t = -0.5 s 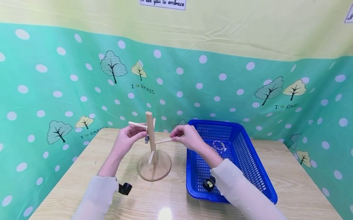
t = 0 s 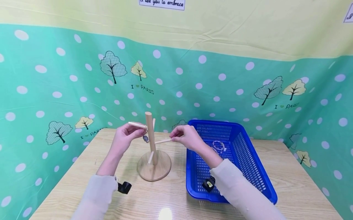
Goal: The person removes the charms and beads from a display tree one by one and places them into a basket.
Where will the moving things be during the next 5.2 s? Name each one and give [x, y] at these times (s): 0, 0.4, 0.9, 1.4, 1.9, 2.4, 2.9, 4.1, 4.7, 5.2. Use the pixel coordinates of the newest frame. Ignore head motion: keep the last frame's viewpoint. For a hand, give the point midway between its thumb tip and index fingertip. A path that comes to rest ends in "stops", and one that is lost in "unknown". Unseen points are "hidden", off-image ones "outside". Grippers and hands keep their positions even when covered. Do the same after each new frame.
key ring with dark blue charm: [146, 136] [141, 134] [135, 133] [127, 130] [119, 128] [122, 126] [128, 126] [179, 133] [214, 142] [231, 162]
left hand: [140, 129] [135, 126] [128, 125] [120, 122] [112, 121] [114, 118] [121, 118] [175, 123] [215, 135] [233, 158]
right hand: [169, 139] [169, 139] [169, 139] [168, 139] [188, 122] [230, 118] [256, 135] [254, 151] stops

